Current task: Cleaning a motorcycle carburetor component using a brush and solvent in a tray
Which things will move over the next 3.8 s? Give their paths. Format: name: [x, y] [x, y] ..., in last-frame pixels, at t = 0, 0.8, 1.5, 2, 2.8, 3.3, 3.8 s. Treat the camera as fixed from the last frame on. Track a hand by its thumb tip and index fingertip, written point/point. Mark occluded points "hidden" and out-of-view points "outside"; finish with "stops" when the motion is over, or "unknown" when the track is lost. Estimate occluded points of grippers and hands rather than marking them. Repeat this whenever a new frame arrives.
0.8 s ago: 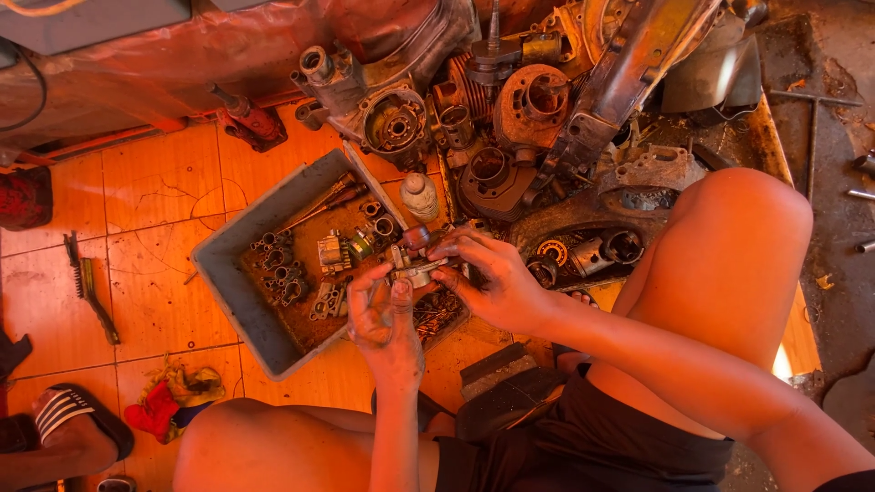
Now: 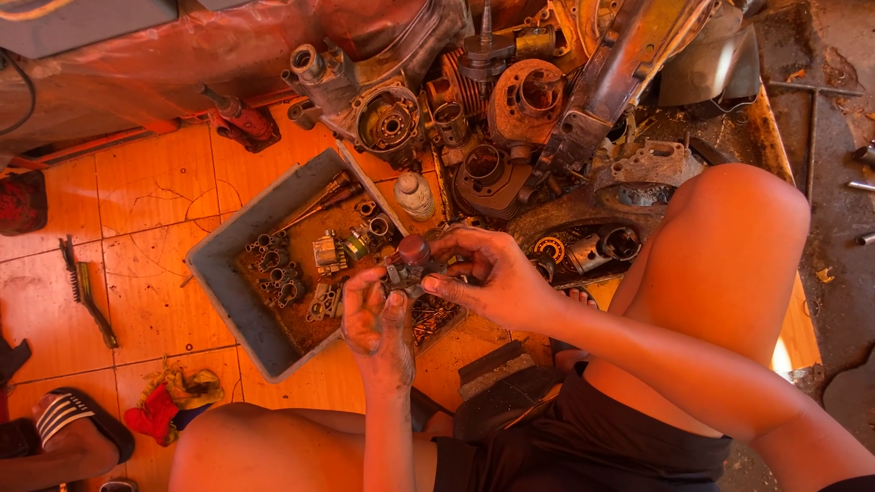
metal carburetor component with dark red cap: [409, 267] [408, 270] [404, 256] [381, 260] [384, 264] [387, 264] [393, 258]
small cleaning brush: hidden hidden hidden [438, 241] [440, 238] [443, 238] [458, 226]
left hand: [399, 293]/[387, 277] [396, 293]/[371, 273] [372, 269]/[384, 250] [378, 275]/[359, 246] [369, 266]/[362, 243] [372, 268]/[369, 249] [375, 259]/[375, 244]
right hand: [424, 282]/[420, 254] [422, 296]/[415, 257] [419, 266]/[414, 259] [432, 211]/[441, 199] [436, 237]/[440, 228] [440, 239]/[444, 235] [474, 202]/[479, 222]

